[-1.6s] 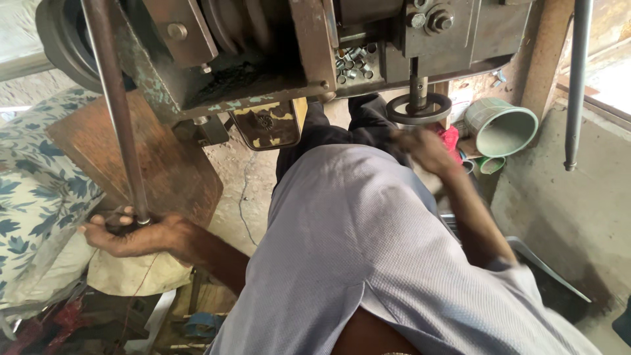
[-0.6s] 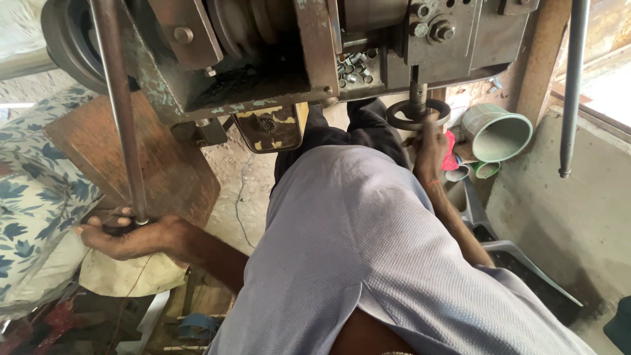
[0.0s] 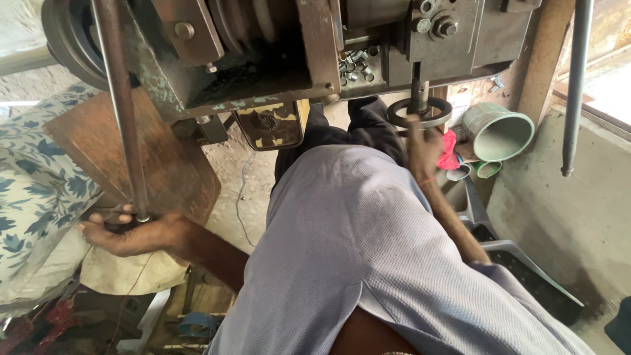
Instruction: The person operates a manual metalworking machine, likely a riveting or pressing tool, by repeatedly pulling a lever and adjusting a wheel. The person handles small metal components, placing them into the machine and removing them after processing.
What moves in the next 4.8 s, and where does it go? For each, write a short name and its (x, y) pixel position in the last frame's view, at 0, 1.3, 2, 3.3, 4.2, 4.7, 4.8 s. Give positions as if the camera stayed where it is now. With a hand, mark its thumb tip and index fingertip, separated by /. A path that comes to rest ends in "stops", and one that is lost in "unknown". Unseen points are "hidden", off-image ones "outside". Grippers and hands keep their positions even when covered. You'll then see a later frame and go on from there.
left hand: (89, 234)/(86, 220) (75, 232)/(89, 221) (86, 232)/(87, 218) (74, 231)/(91, 217) (83, 228)/(94, 216) (80, 233)/(96, 223) (92, 231)/(96, 221)
right hand: (414, 119)/(413, 141) (387, 125)/(390, 122) (458, 110)/(428, 121) (420, 114)/(416, 112) (406, 122)/(405, 134) (383, 136)/(390, 139) (397, 114)/(401, 107)

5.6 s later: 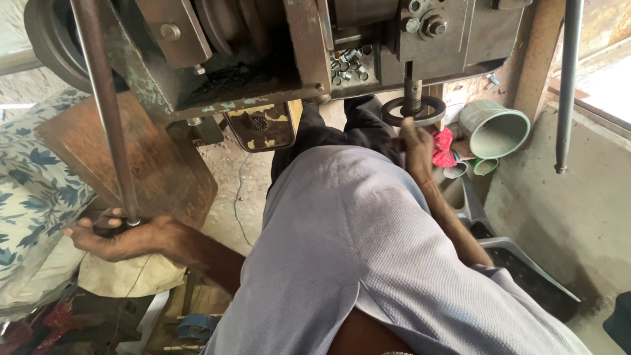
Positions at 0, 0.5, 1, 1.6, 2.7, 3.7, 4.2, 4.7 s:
left hand: (75, 237)/(72, 222) (72, 237)/(86, 223) stops
right hand: (407, 120)/(397, 136) (460, 106)/(425, 116) (424, 115)/(422, 117) (376, 120)/(381, 123) (454, 106)/(426, 122) (385, 122)/(383, 119) (398, 122)/(391, 136) (459, 105)/(426, 114)

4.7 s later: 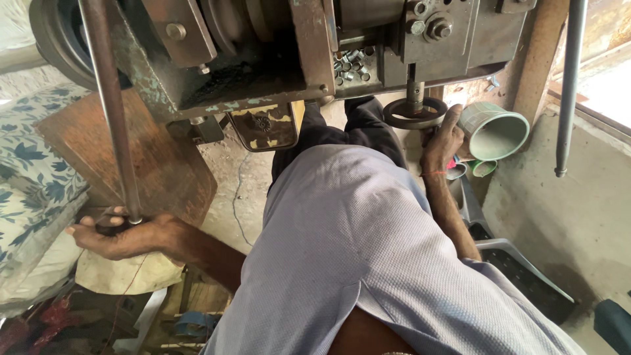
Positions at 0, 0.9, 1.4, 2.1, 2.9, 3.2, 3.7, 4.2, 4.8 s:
left hand: (73, 233)/(85, 224) (88, 235)/(107, 228) (69, 234)/(79, 221) (72, 234)/(88, 222) (85, 235)/(93, 223) (69, 233)/(86, 220) (74, 231)/(84, 220) (75, 235)/(85, 223) (77, 231)/(90, 221)
right hand: (461, 108)/(428, 116) (415, 121)/(414, 112) (400, 112)/(402, 111) (461, 110)/(429, 120) (403, 121)/(399, 117) (382, 134)/(382, 119) (416, 119)/(402, 135) (463, 108)/(431, 118) (427, 134)/(420, 137)

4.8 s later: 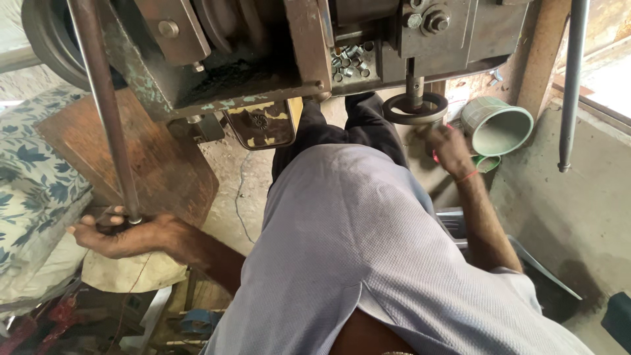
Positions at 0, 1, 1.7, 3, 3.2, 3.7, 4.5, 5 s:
right hand: (427, 131)/(419, 134) (403, 116)/(398, 140) (394, 118)/(392, 122) (390, 122)/(389, 128) (443, 109)/(416, 118) (447, 109)/(420, 124) (412, 112)/(411, 105) (410, 109)/(411, 103)

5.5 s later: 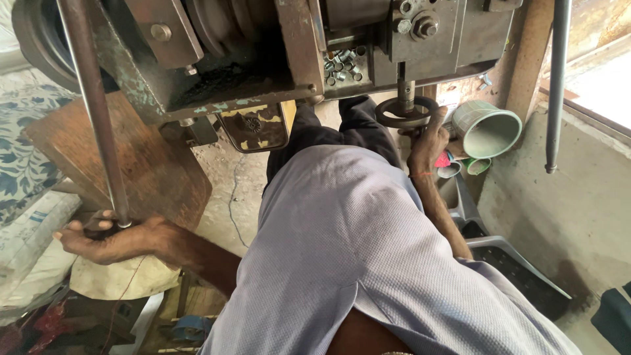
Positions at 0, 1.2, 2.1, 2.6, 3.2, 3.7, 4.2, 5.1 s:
long steel lever with black knob: (98, 110) (107, 104) (189, 122) (203, 129) (203, 133) (199, 118) (196, 112) (186, 109)
small shiny metal ring: hidden hidden hidden hidden hidden hidden outside (499, 31)
left hand: (58, 240)/(78, 227) (92, 230)/(102, 209) (231, 187)/(205, 171) (239, 186)/(215, 172) (240, 189)/(216, 176) (238, 184)/(214, 170) (234, 183)/(212, 168) (236, 192)/(214, 175)
right hand: (446, 110)/(414, 114) (419, 125)/(409, 134) (459, 33)/outside outside outside outside outside (476, 57)/outside

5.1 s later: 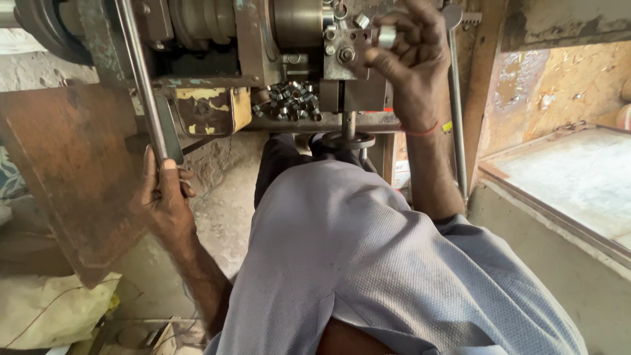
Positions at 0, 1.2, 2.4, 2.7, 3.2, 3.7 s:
long steel lever with black knob: (140, 74) (131, 79) (144, 81) (140, 80) (152, 81) (155, 67)
small shiny metal ring: (385, 36) (368, 80) hidden hidden hidden hidden
left hand: (170, 164)/(152, 145) (163, 166)/(144, 148) (178, 166)/(160, 148) (178, 166)/(159, 148) (183, 164)/(164, 148) (184, 163)/(167, 147)
right hand: (372, 54)/(405, 10) (368, 106)/(367, 76) (356, 10)/(361, 19) (341, 3)/(339, 20) outside outside

